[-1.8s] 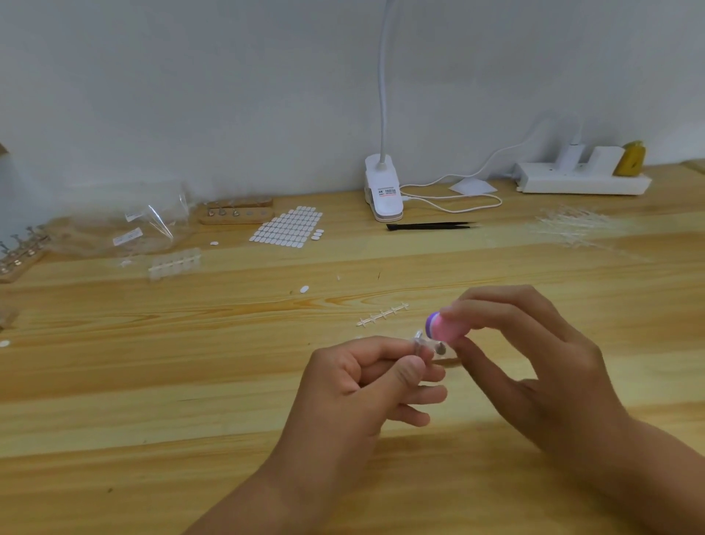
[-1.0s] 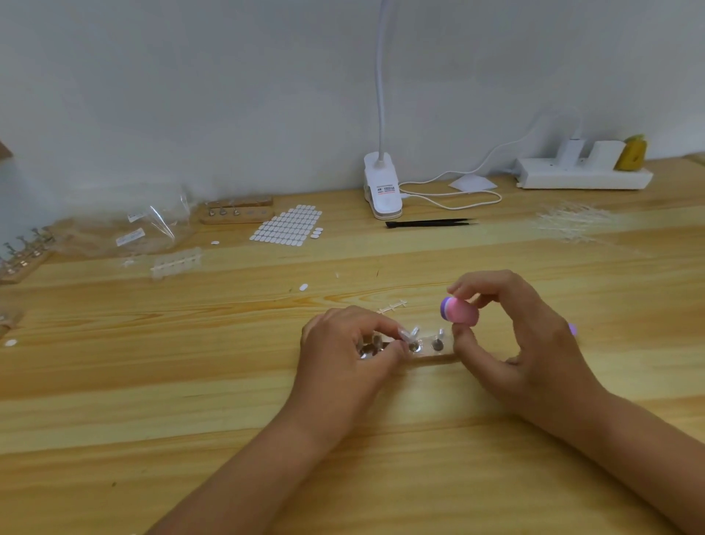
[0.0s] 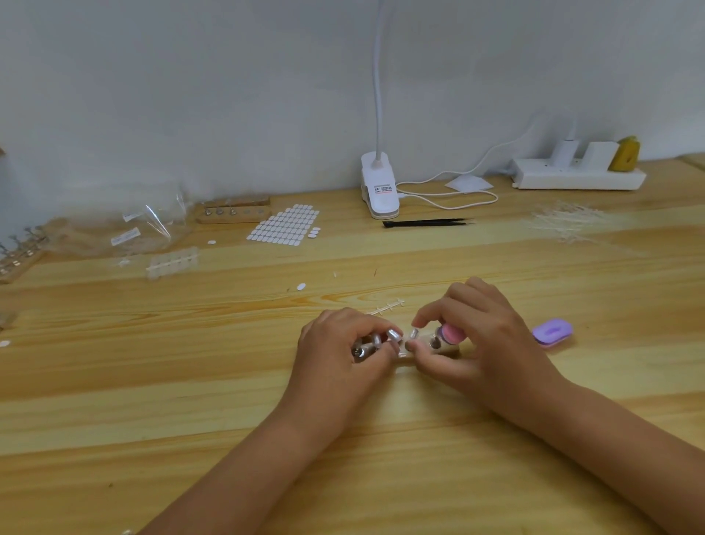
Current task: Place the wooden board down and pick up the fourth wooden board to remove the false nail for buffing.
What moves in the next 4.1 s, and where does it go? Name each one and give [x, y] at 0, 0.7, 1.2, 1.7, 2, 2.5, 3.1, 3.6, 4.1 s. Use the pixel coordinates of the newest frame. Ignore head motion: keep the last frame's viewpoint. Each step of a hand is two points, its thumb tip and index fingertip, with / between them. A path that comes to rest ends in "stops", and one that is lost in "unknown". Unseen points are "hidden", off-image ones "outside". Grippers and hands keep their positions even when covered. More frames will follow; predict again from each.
pink and purple nail buffer: [452, 333] [481, 336] [433, 341] [444, 313] [441, 318] [419, 350] [412, 358] [428, 332] [433, 335]
metal stand with false nail: [412, 340] [430, 362] [426, 356] [423, 343] [417, 343] [418, 368] [415, 379] [405, 366] [419, 357]
left hand: [404, 340]/[409, 331] [432, 365]/[432, 325] [449, 372]/[437, 321] [447, 374]/[432, 322] [437, 372]/[425, 324] [429, 380]/[438, 342] [430, 389]/[432, 357] [419, 386]/[416, 360] [447, 380]/[440, 331]
right hand: [415, 343]/[420, 331] [449, 354]/[424, 346] [437, 346]/[417, 305] [449, 324]/[448, 289] [451, 329]/[447, 291] [447, 341]/[419, 314] [452, 357]/[397, 339] [460, 327]/[423, 307] [445, 341]/[431, 312]

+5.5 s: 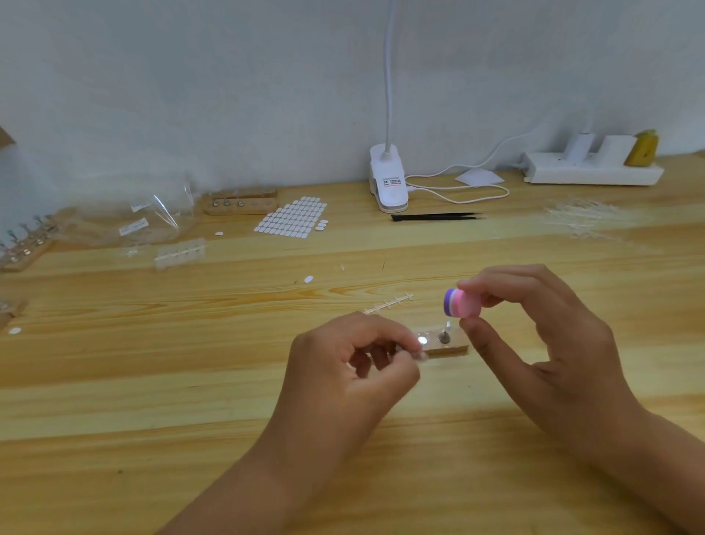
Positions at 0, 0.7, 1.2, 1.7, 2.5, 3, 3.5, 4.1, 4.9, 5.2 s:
pink and purple nail buffer: [463, 302] [454, 322] [437, 356] [488, 289] [515, 282] [482, 315] [488, 325] [512, 314] [461, 314] [462, 310]
wooden nail holder board: [419, 345] [419, 345] [419, 345] [419, 345] [385, 349] [435, 337] [434, 340] [421, 349] stops
metal stand with false nail: [420, 355] [421, 332] [427, 334] [438, 320] hidden hidden hidden [434, 338] hidden hidden
metal stand with false nail: [445, 335] [445, 335] [445, 335] [445, 335] [447, 334] [448, 333] [449, 336] [465, 349] [445, 332] [446, 342]
left hand: [409, 360]/[427, 356] [431, 342]/[442, 342] [446, 353]/[454, 356] [437, 317]/[450, 316] [491, 381]/[501, 388] [433, 323]/[446, 321] [436, 328]/[445, 329] [464, 353]/[458, 310] [459, 355]/[456, 310] [458, 364]/[456, 325]
right hand: [473, 316]/[467, 286] [468, 321]/[457, 302] [457, 341]/[441, 320] [492, 297]/[478, 286] [511, 290]/[490, 290] [446, 333]/[452, 322] [448, 346]/[452, 335] [476, 346]/[456, 340] [469, 322]/[458, 292] [468, 320]/[467, 283]

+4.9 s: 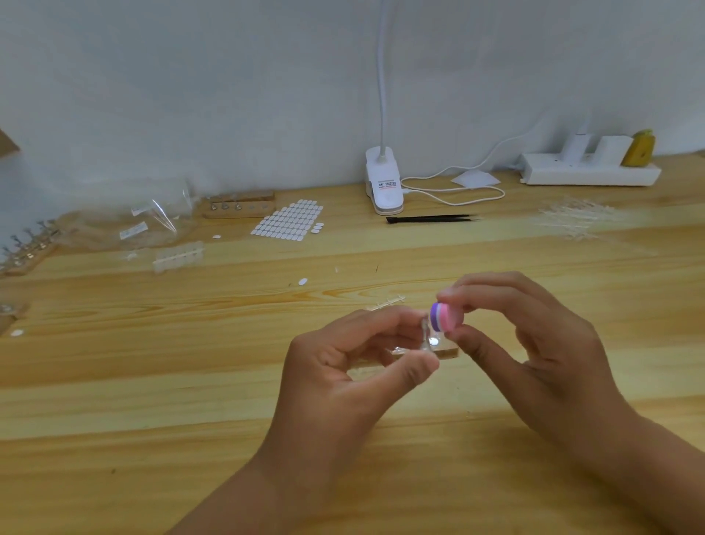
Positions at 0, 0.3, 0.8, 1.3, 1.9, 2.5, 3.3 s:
pink and purple nail buffer: [446, 317] [448, 312] [422, 349] [448, 319] [473, 307] [482, 317] [482, 317]
wooden nail holder board: [405, 351] [405, 351] [405, 351] [405, 351] [405, 351] [399, 335] [458, 277]
metal stand with false nail: hidden hidden hidden hidden hidden [392, 334] [447, 281]
metal stand with false nail: hidden hidden hidden hidden hidden [415, 326] [483, 268]
metal stand with false nail: [425, 334] [427, 344] [418, 369] [423, 330] [410, 328] [449, 320] [505, 276]
left hand: [440, 357]/[437, 313] [440, 366]/[438, 328] [429, 379]/[435, 344] [427, 355]/[437, 318] [405, 342]/[420, 325] [404, 343]/[397, 286] [432, 295]/[442, 252]
right hand: [453, 324]/[443, 295] [453, 322]/[451, 285] [446, 340]/[419, 316] [457, 321]/[454, 293] [469, 316]/[461, 303] [445, 319]/[434, 311] [509, 296]/[510, 284]

